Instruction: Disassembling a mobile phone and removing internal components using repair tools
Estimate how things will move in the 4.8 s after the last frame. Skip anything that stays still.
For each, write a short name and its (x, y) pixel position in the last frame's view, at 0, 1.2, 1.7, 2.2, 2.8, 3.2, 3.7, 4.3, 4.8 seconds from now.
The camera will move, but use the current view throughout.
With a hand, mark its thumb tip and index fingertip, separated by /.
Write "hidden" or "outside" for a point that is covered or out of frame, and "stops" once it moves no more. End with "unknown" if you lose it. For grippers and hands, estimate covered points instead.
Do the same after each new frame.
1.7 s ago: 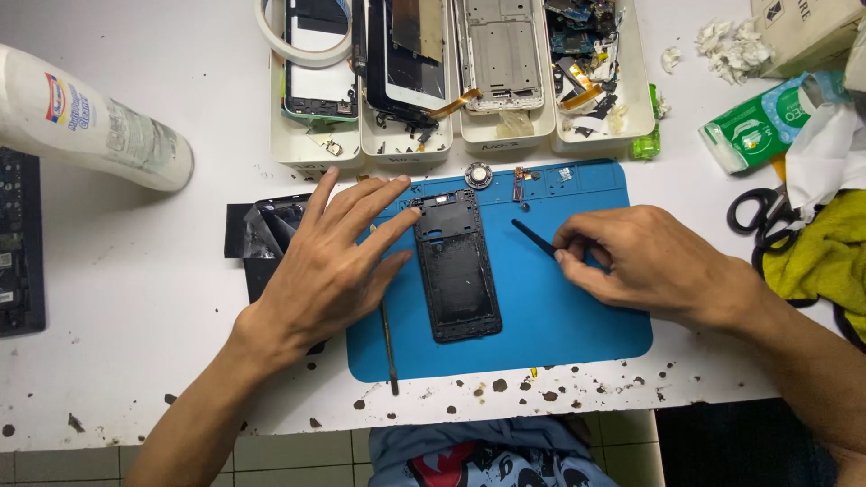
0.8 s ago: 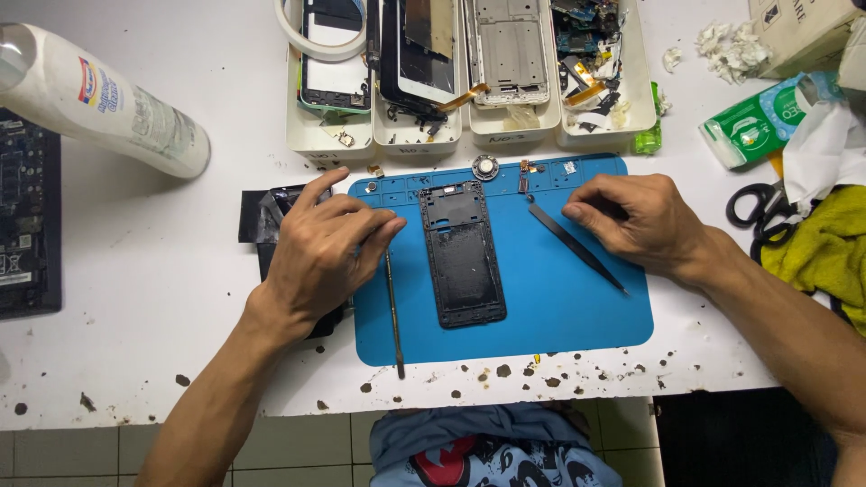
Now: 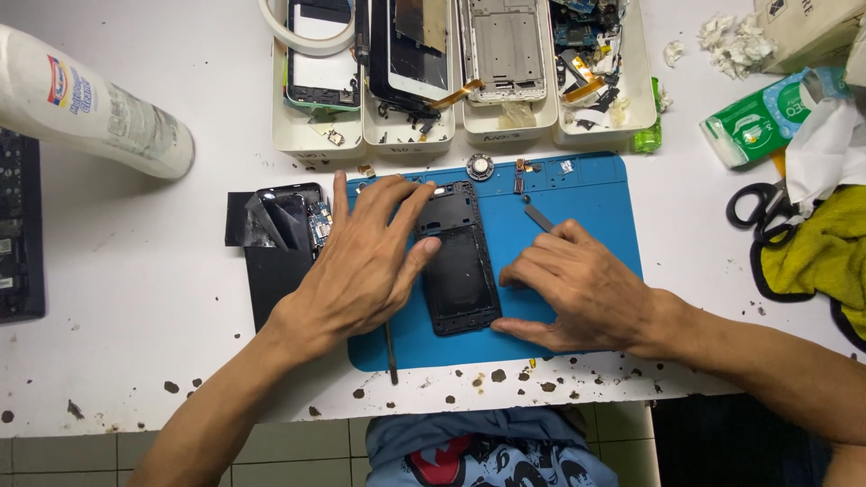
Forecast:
brass-colored metal spudger: (390, 344) (390, 344) (390, 344) (390, 344) (390, 344) (390, 344) (390, 344) (399, 284) (410, 279)
left hand: (435, 240)/(432, 187) (402, 228)/(410, 194) (409, 246)/(420, 187) (386, 240)/(408, 182) (373, 229)/(391, 174) (359, 196)/(374, 143) (382, 276)/(373, 227) (376, 289)/(386, 237) (368, 294)/(377, 249)
right hand: (495, 319)/(501, 283) (498, 326)/(504, 292) (500, 324)/(500, 290) (505, 320)/(503, 293) (507, 318)/(507, 296) (506, 320)/(506, 297) (537, 295)/(543, 280) (548, 261)/(547, 242) (541, 278)/(555, 258)

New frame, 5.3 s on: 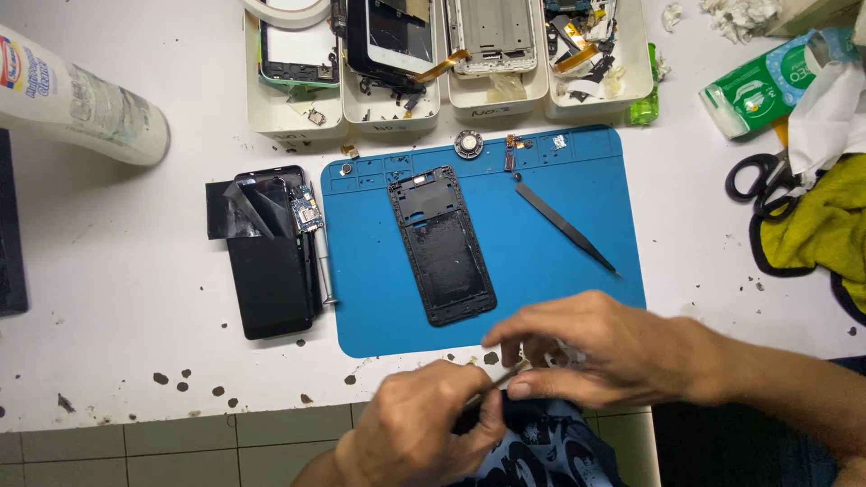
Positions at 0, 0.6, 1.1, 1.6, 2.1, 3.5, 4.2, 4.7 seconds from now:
brass-colored metal spudger: (502, 380) (595, 298) (565, 313) (541, 321) (534, 321) (525, 316) (524, 306) (512, 298)
left hand: (500, 396)/(486, 383) (460, 334)/(420, 282) (466, 326)/(419, 258) (472, 315)/(406, 232) stops
right hand: (515, 395)/(487, 347) (559, 303)/(588, 288) (542, 310)/(546, 302) (524, 333)/(520, 311) (519, 330)/(511, 312) (510, 321)/(503, 302) (508, 311)/(504, 296) (502, 296)/(495, 287)

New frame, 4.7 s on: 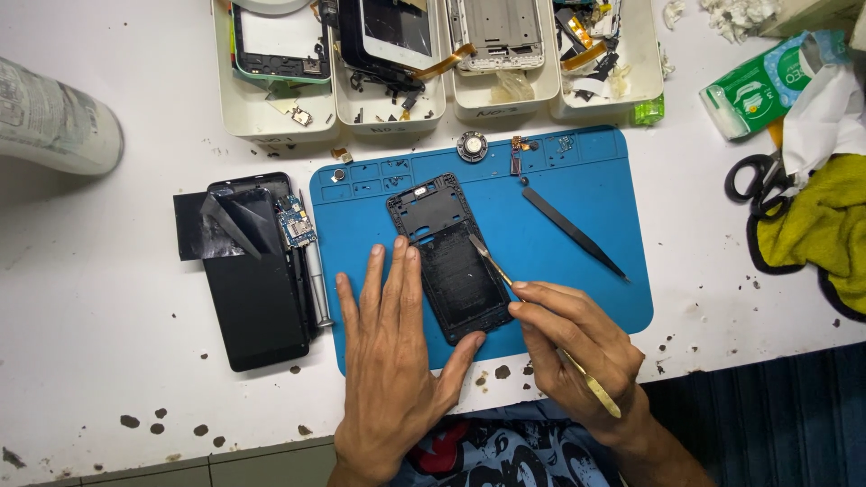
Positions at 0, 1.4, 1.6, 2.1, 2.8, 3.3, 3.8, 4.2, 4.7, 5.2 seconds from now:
black plastic phone midframe: (451, 258) (451, 256) (452, 257) (454, 260) (454, 260) (454, 260) (455, 261) (469, 268) (478, 276) (474, 277)
brass-colored metal spudger: (544, 325) (567, 342) (585, 337) (616, 373) (665, 353) (580, 309) (564, 308) (547, 293) (537, 295) (537, 295)
left hand: (484, 333)/(415, 252) (485, 332)/(414, 248) (484, 332)/(415, 250) (489, 384)/(487, 365) (431, 392)/(427, 375) (461, 365)/(425, 319) (469, 346)/(428, 271) (458, 354)/(447, 289) (471, 367)/(459, 309) (423, 365)/(402, 346)
right hand: (519, 314)/(512, 306) (540, 340)/(537, 328) (564, 334)/(561, 325) (599, 376)/(598, 370) (657, 358)/(657, 345) (576, 331)/(568, 310) (572, 337)/(542, 302) (564, 329)/(526, 295) (571, 313)/(520, 286) (595, 285)/(599, 247)

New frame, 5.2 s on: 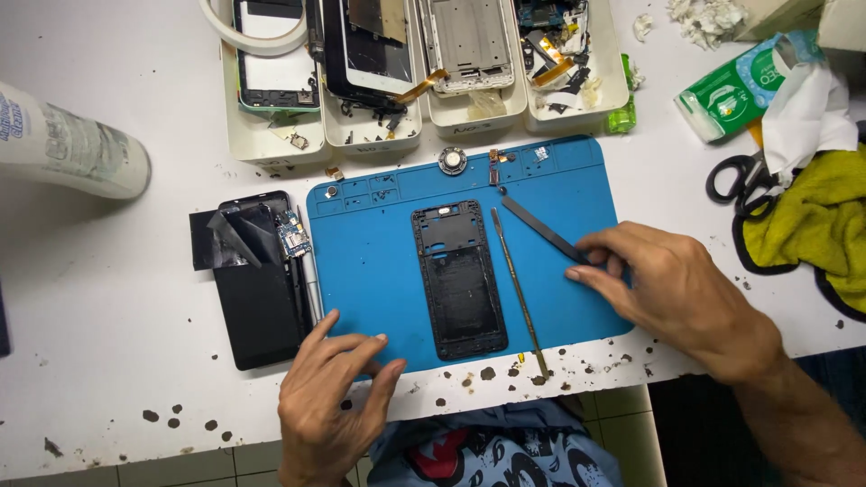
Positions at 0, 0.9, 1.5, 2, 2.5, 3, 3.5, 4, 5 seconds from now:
black tweezers: (555, 241) (417, 173) (401, 173) (404, 162) (410, 151) (412, 144) (429, 133) (503, 199) (661, 316)
left hand: (404, 362)/(384, 344) (397, 369)/(389, 353) (395, 368)/(387, 353) (393, 369)/(385, 353) (392, 369)/(386, 353) (393, 367)/(385, 352) (391, 367)/(385, 354) (423, 339)/(404, 314) (395, 365)/(383, 375)
right hand: (574, 287)/(577, 250) (396, 212)/(377, 193) (385, 210)/(369, 190) (384, 202)/(374, 183) (393, 191)/(386, 173) (394, 185)/(390, 166) (407, 182)/(407, 168) (453, 261)/(452, 241) (620, 294)/(630, 278)

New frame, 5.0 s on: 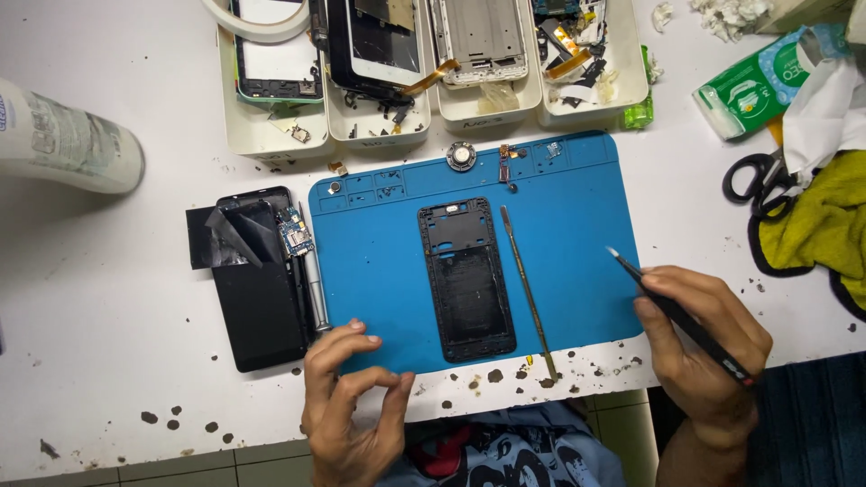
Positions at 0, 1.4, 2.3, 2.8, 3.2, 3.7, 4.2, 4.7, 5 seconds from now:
black plastic phone midframe: (467, 280) (467, 280) (467, 280) (460, 285) (447, 284) stops
black tweezers: (682, 319) (606, 270) (602, 292) stops
black adhesive sheet with label: (231, 235) (231, 235) (231, 235) (231, 235) (231, 235) (231, 235) (233, 241) (223, 254) (226, 256)
left hand: (405, 369)/(394, 378) (346, 377)/(364, 389) (433, 349)/(419, 296) (440, 359)/(399, 301) (425, 368)/(399, 316) (138, 283)/(95, 236) (181, 231)/(143, 180) (186, 227)/(152, 176) (187, 251)/(156, 187)
right hand: (638, 296)/(650, 280) (618, 283)/(590, 243) (507, 367)/(526, 296) (484, 371)/(511, 294) (487, 363)/(507, 296) (581, 347)/(602, 286) (635, 323)/(657, 272) (637, 315)/(650, 265) (642, 311)/(655, 259)

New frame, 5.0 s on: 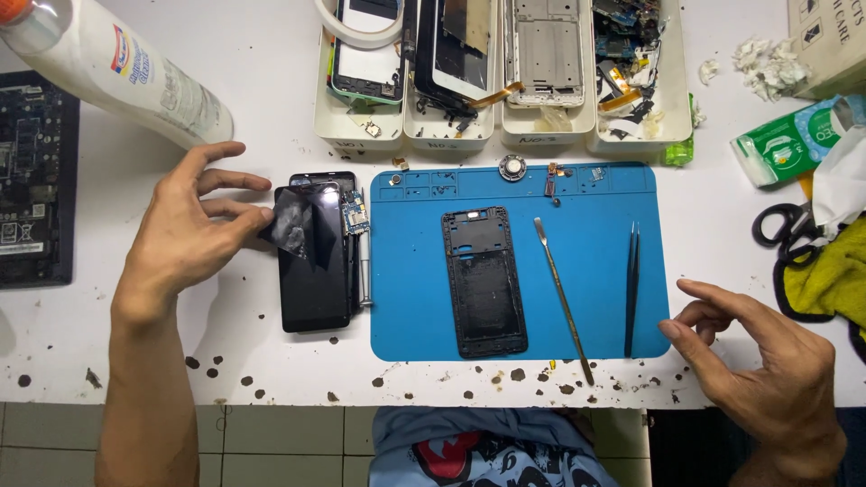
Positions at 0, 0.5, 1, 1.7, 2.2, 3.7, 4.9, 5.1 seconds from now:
black adhesive sheet with label: (292, 223) (430, 250) (505, 276) (500, 255) (505, 249) (496, 295) stops
left hand: (265, 211)/(249, 152) (402, 237)/(407, 170) (499, 253)/(516, 224) (474, 224)/(493, 204) (475, 272)/(475, 243) (467, 308)/(440, 273) (467, 318)/(439, 279) (470, 321)/(440, 278)
right hand: (667, 329)/(685, 281) (604, 265)/(586, 233) (532, 280)/(494, 215) (551, 238)/(546, 183) (551, 231)/(558, 177) (532, 269)/(545, 201) (517, 323)/(541, 196) (511, 319)/(528, 202)

